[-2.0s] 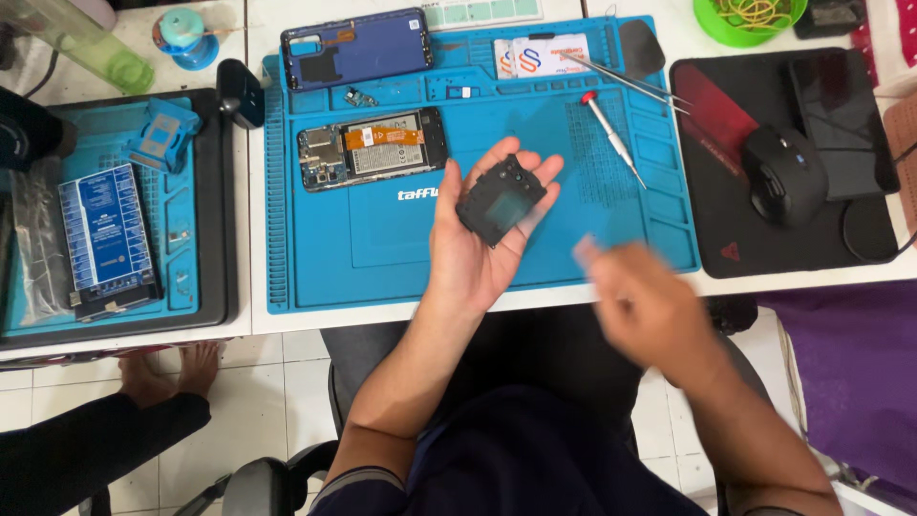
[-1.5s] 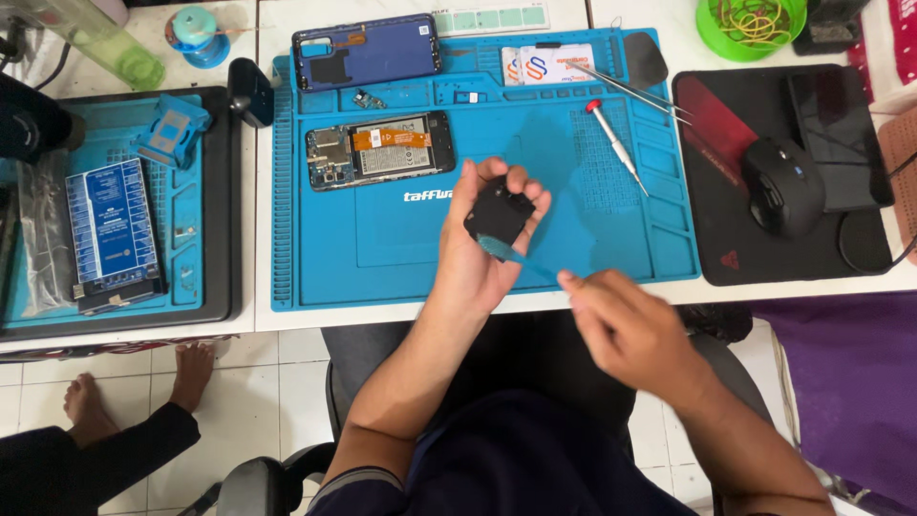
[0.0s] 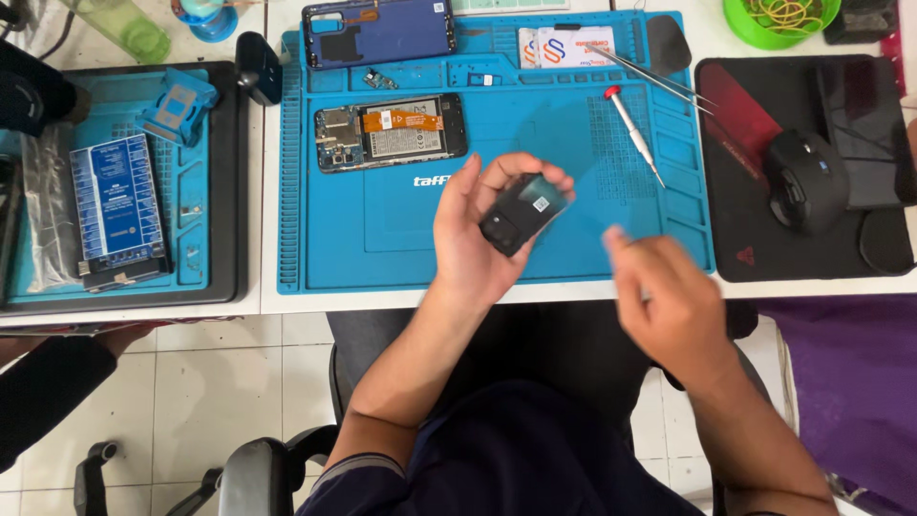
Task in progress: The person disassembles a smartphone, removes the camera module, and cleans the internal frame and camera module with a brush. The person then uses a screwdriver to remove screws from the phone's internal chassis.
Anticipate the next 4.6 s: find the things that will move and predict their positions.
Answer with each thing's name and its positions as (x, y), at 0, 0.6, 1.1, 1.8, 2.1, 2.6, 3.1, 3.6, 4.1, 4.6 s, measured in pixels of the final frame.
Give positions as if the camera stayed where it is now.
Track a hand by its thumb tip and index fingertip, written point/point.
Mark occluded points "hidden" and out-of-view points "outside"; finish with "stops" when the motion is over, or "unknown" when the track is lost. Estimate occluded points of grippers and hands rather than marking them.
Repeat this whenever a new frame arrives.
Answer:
black plastic camera cover: (521, 214) (521, 215) (525, 228) (526, 228) (526, 231) (526, 231) (512, 226) (556, 224) (597, 244) (409, 89)
blue toothbrush: (598, 228) (584, 243) (589, 227) (546, 273) (566, 263) (546, 274) (588, 240) (619, 193) (639, 181) (656, 180)
left hand: (468, 157)/(531, 167) (466, 158)/(536, 166) (475, 161)/(542, 178) (484, 159)/(541, 184) (487, 159)/(546, 169) (481, 161)/(534, 173) (463, 160)/(520, 163) (475, 172)/(531, 163) (599, 244)/(599, 194) (369, 115)/(380, 98)
right hand: (613, 267)/(599, 246) (602, 273)/(588, 247) (597, 267)/(583, 243) (593, 277)/(577, 257) (595, 272)/(582, 256) (597, 283)/(578, 258) (618, 265)/(609, 240) (619, 239)/(624, 202) (618, 235)/(633, 193) (652, 214)/(657, 186)

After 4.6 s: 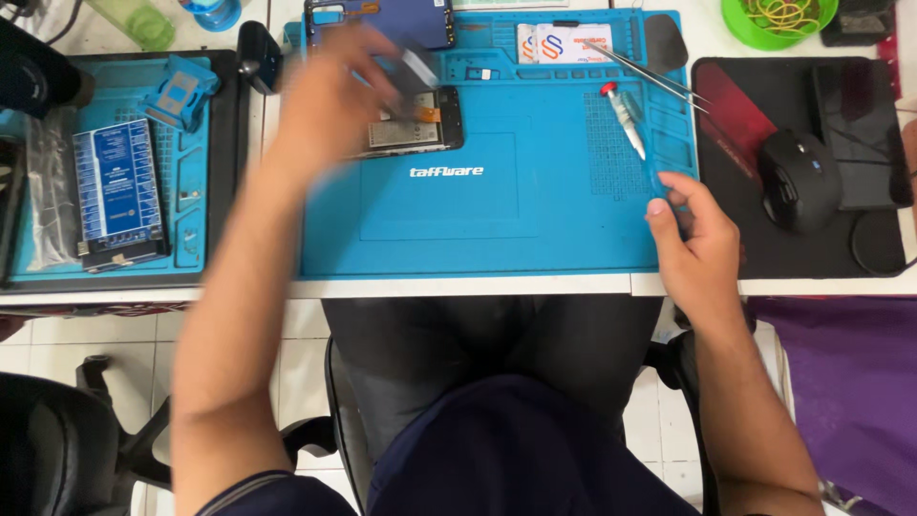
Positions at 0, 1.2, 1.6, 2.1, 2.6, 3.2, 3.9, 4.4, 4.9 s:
black plastic camera cover: (407, 77) (343, 32) stops
blue toothbrush: (655, 175) (679, 150) (659, 107) (741, 65) stops
opened smartphone chassis: (398, 126) (398, 126) (398, 126) (399, 124) (495, 160) (500, 156) (496, 159) (503, 154) (508, 145)
metal tweezers: (646, 75) (646, 75) (646, 75) (641, 66) (636, 63) (716, 97) (751, 62) stops
red-capped silver screwdriver: (629, 129) (629, 129) (629, 129) (629, 129) (629, 129) (629, 129) (629, 129) (605, 30) (604, 36)
left hand: (366, 103)/(378, 86) (428, 515)/(476, 460) (369, 208)/(373, 143) (371, 173)/(371, 78) (457, 202)/(481, 118) (466, 204)/(483, 113) (462, 202)/(478, 112) (505, 196)/(523, 108) (497, 189)/(511, 112)
right hand: (650, 208)/(656, 180) (684, 177)/(694, 157) (647, 148)/(661, 122) (633, 152)/(656, 129) (659, 88)/(659, 61) (708, 145)/(730, 106) (625, 141)/(648, 125) (586, 68)/outside (585, 84)/outside

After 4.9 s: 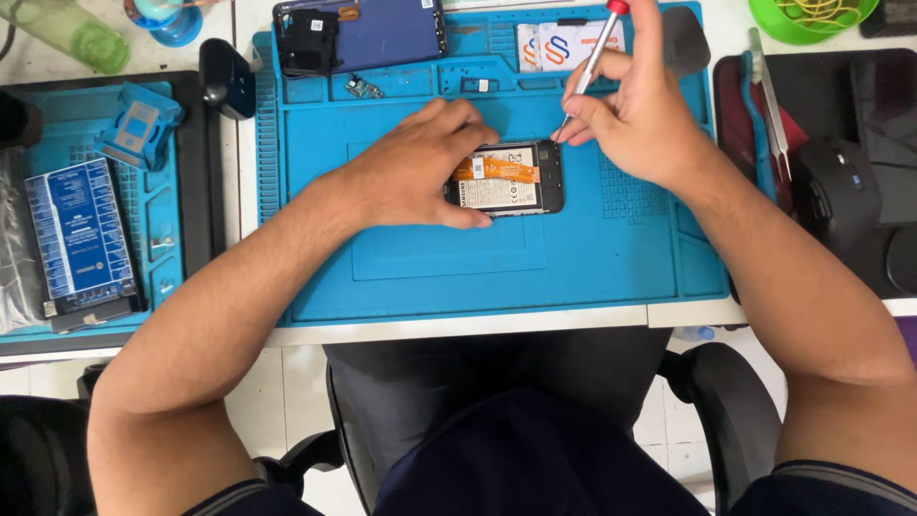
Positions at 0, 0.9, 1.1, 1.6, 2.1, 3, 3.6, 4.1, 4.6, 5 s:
red-capped silver screwdriver: (589, 69) (589, 103) (580, 99) (573, 107) (578, 94) (578, 105) (573, 103) (582, 82) (583, 85) (569, 92)
left hand: (477, 229)/(489, 139) (468, 158)/(488, 143) (477, 146)/(491, 136) (502, 144)/(510, 141) (505, 142)/(514, 137) (496, 226)/(513, 134) (503, 217)/(509, 142) (522, 158)/(520, 135) (506, 94)/(491, 104) (468, 70)/(464, 62)
right hand: (573, 100)/outside (570, 106)/(598, 58) (572, 93)/(582, 65) (568, 89)/(576, 49) (580, 88)/(590, 55) (575, 98)/(580, 66) (565, 109)/(568, 57) (574, 88)/(603, 31) (574, 87)/(608, 28) (558, 94)/(583, 40)

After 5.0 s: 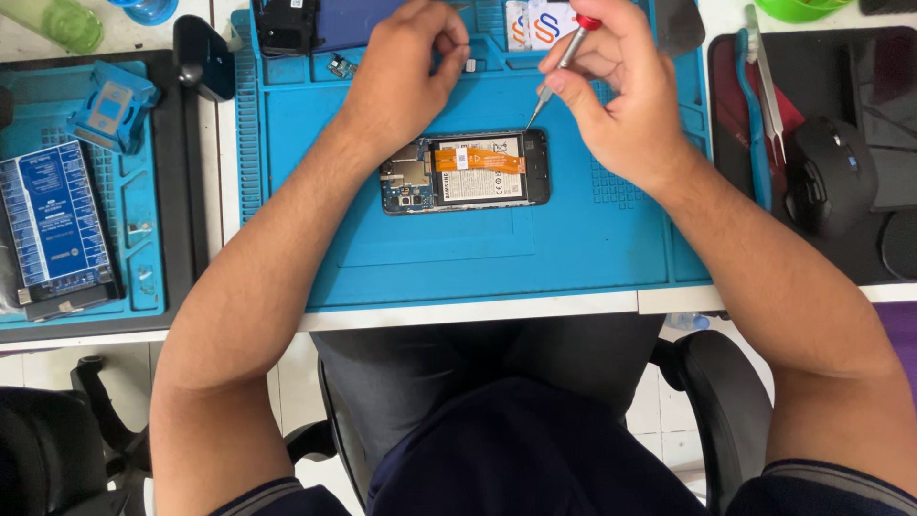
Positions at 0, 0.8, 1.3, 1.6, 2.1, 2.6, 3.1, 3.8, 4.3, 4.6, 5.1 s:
red-capped silver screwdriver: (560, 69) (540, 85) (551, 86) (550, 88) (546, 81) (548, 89) (545, 81) (540, 86) (570, 64) (549, 93) (549, 106)
left hand: (461, 51)/(456, 42) (459, 47)/(462, 40) (487, 128)/(498, 124) (486, 134)/(498, 129) (495, 134)/(508, 129) (516, 144)/(522, 130) (512, 133)/(522, 127) (522, 141)/(515, 129) (522, 129)/(513, 124) (494, 64)/(483, 69) (455, 54)/(450, 48)
right hand: (552, 75)/(577, 17) (532, 103)/(539, 55) (540, 83)/(550, 41) (541, 88)/(553, 47) (549, 81)/(553, 41) (541, 88)/(551, 50) (549, 82)/(551, 41) (541, 82)/(537, 33) (554, 76)/(580, 7) (538, 104)/(546, 40) (533, 120)/(541, 71)

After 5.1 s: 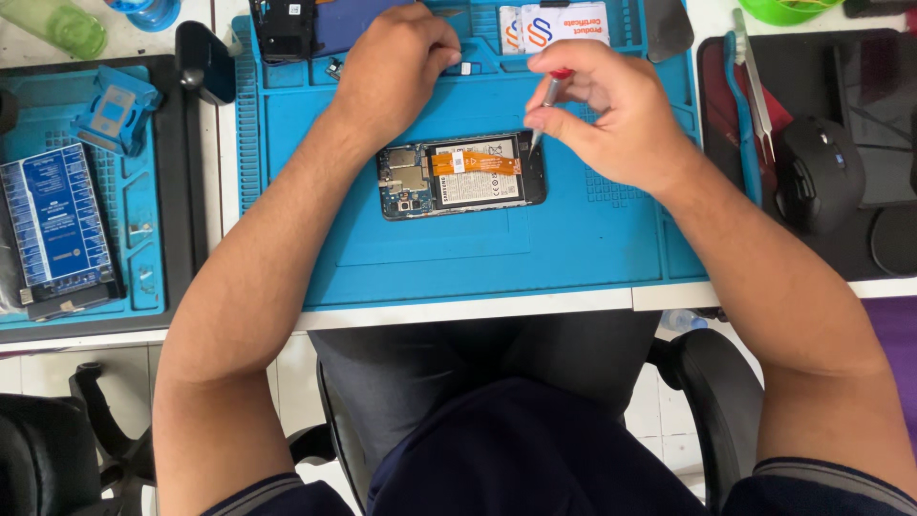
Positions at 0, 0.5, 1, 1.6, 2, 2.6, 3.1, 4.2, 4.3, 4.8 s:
red-capped silver screwdriver: (546, 106) (549, 120) (553, 112) (549, 116) (543, 126) (545, 127) (541, 127) (544, 112) stops
left hand: (453, 57)/(448, 51) (471, 73)/(480, 62) (522, 176)/(528, 152) (526, 171)/(525, 157) (526, 172)/(524, 157) (516, 170)/(526, 154) (522, 175)/(526, 156) (516, 171)/(523, 156) (516, 172)/(523, 156) (525, 171)/(524, 158)
right hand: (530, 120)/(537, 71) (547, 124)/(535, 87) (543, 126)/(539, 89) (543, 128)/(540, 92) (542, 122)/(531, 95) (549, 120)/(534, 92) (536, 130)/(527, 101) (535, 120)/(532, 61) (536, 119)/(534, 60) (538, 115)/(539, 51)

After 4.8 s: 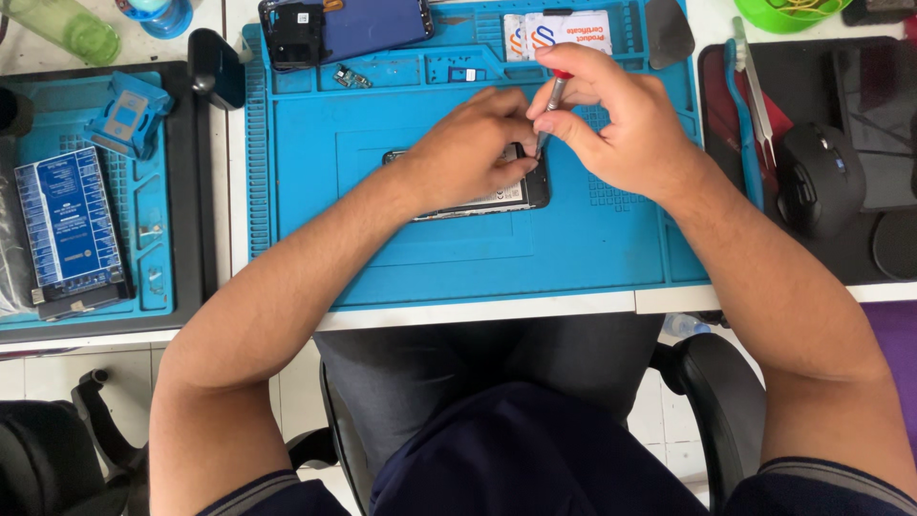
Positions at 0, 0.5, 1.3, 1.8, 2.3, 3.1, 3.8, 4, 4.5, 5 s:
red-capped silver screwdriver: (550, 109) (582, 78) (561, 101) (558, 104) (559, 97) (561, 109) (541, 142) (545, 140) stops
left hand: (527, 173)/(527, 160) (523, 159)/(520, 145) (434, 51)/(436, 31) (437, 57)/(447, 41) (443, 55)/(458, 46) (446, 57)/(464, 53) (504, 166)/(517, 147) (514, 190)/(530, 167) (514, 188)/(527, 172) (499, 138)/(521, 140)
right hand: (541, 117)/(542, 55) (566, 90)/(590, 21) (552, 108)/(562, 48) (546, 115)/(554, 60) (553, 132)/(554, 42) (551, 133)/(582, 52) (536, 160)/(531, 118) (545, 157)/(550, 111) (548, 144)/(546, 104) (554, 152)/(550, 107)

